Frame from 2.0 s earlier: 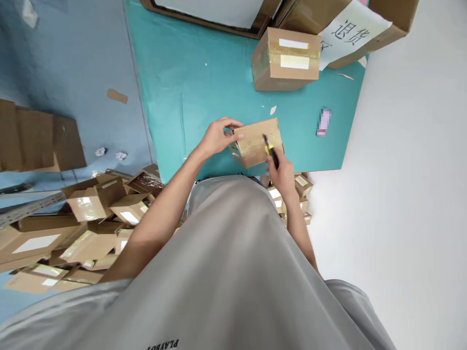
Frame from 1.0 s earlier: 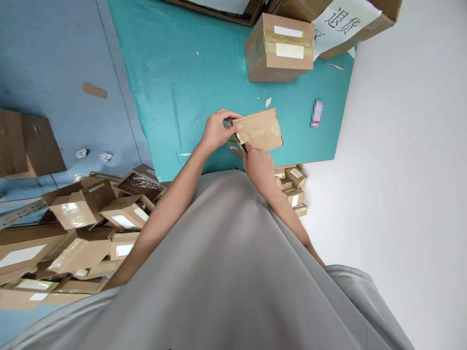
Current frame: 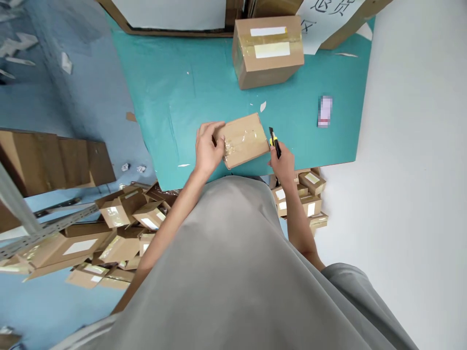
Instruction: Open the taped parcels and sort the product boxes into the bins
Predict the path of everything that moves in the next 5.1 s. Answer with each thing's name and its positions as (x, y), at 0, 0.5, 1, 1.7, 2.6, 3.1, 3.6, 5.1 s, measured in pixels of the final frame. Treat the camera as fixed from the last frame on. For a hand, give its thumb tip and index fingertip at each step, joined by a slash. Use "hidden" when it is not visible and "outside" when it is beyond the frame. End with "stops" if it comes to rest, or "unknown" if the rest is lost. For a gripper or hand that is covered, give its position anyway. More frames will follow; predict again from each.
small taped cardboard parcel: (242, 141) (241, 137) (240, 139) (242, 139) (216, 153) (227, 147) (238, 140) (239, 147)
black and yellow utility knife: (275, 144) (276, 144) (271, 144) (275, 154) (284, 150) stops
left hand: (228, 134)/(226, 122) (264, 147)/(263, 137) (263, 149)/(263, 138) (263, 148)/(263, 133) (190, 162)/(167, 143) unknown
right hand: (273, 145)/(271, 143) (273, 148)/(268, 141) (269, 152)/(271, 143) (275, 161)/(275, 159) (250, 138)/(246, 141) unknown

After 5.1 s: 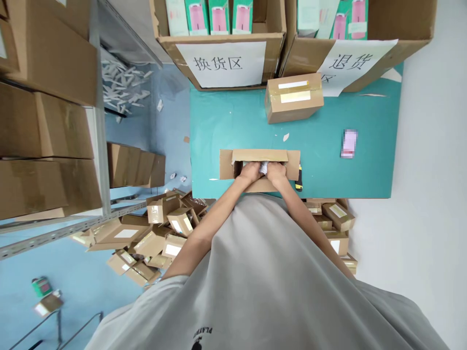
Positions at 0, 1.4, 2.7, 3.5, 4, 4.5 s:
green and pink product box: hidden (254, 168) (258, 169) (247, 144) (226, 128) (258, 121)
crumpled white packing paper: (263, 168) (245, 120) (232, 142) stops
left hand: (262, 175)/(262, 163) (244, 123)/(238, 112) (249, 174)/(252, 161) (239, 170)/(226, 155) (198, 102)/(195, 105) (245, 122)/(240, 109)
right hand: (263, 171)/(265, 166) (233, 127)/(240, 123) (269, 171)/(264, 162) (252, 113)/(260, 104) (240, 156)/(261, 130) (267, 147)/(262, 134)

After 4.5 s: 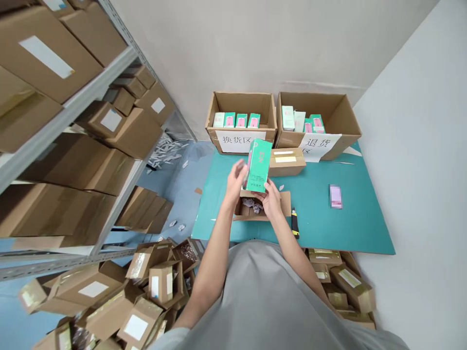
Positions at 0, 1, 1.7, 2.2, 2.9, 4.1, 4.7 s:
green and pink product box: (258, 166) (276, 171) (274, 175) (270, 176) (276, 176) (281, 180) (273, 178)
left hand: (249, 165)/(247, 160) (271, 190)/(257, 182) (268, 198)/(260, 191) (276, 201)/(256, 193) (272, 198)/(260, 191) (275, 203)/(262, 195) (275, 202)/(259, 193)
right hand: (263, 183)/(261, 177) (275, 184)/(270, 174) (277, 183)/(280, 167) (270, 184)/(282, 165) (280, 181)/(282, 168) (280, 181)/(285, 168) (277, 181)/(285, 164)

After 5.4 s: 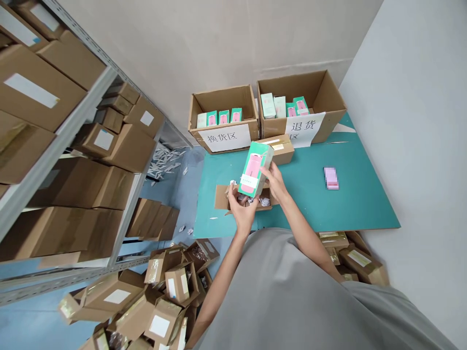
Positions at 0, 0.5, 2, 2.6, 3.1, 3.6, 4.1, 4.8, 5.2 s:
green and pink product box: (255, 170) (259, 171) (256, 191) (264, 171) (274, 183) (266, 147) (311, 87) (312, 110) (312, 110)
left hand: (259, 195)/(233, 182) (252, 194)/(236, 186) (252, 183)/(256, 184) (270, 167)/(260, 163) (269, 181)/(261, 187) (268, 153)/(260, 159) (308, 97)/(307, 96) (312, 120)/(312, 115) (235, 165)/(236, 166)
right hand: (259, 168)/(260, 159) (269, 162)/(268, 153) (256, 202)/(254, 195) (277, 159)/(272, 170) (287, 170)/(289, 169) (271, 152)/(271, 149) (315, 89)/(317, 87) (321, 106)/(319, 107) (298, 159)/(297, 161)

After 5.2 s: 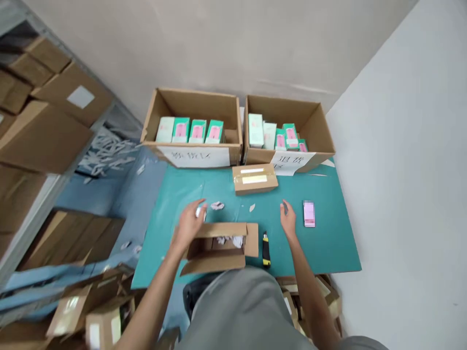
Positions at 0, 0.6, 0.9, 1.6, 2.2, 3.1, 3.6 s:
small taped cardboard parcel: (219, 246) (219, 246) (219, 246) (219, 246) (219, 246) (236, 243) (199, 270)
crumpled white packing paper: (209, 208) (209, 208) (209, 208) (207, 213) (226, 257) (232, 248) (232, 248)
left hand: (207, 206)/(208, 203) (178, 249)/(192, 246) unknown
right hand: (283, 204)/(281, 201) (274, 226)/(267, 229) (242, 210)/(246, 202) (203, 214)/(205, 208) (231, 259)/(224, 247) (268, 240)/(263, 240) (232, 261)/(230, 258)

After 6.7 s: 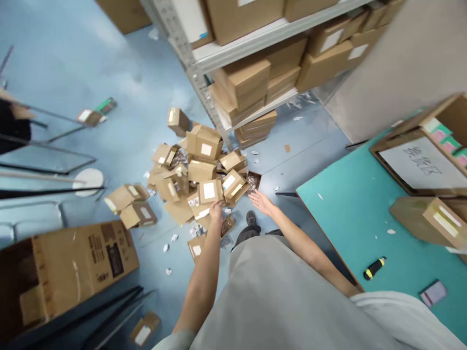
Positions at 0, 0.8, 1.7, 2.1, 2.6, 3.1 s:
left hand: (222, 194)/(221, 195) (387, 235)/(379, 226) (334, 314)/(332, 309) outside outside outside
right hand: (254, 190)/(248, 192) (404, 260)/(397, 253) (287, 348)/(293, 340) outside outside outside

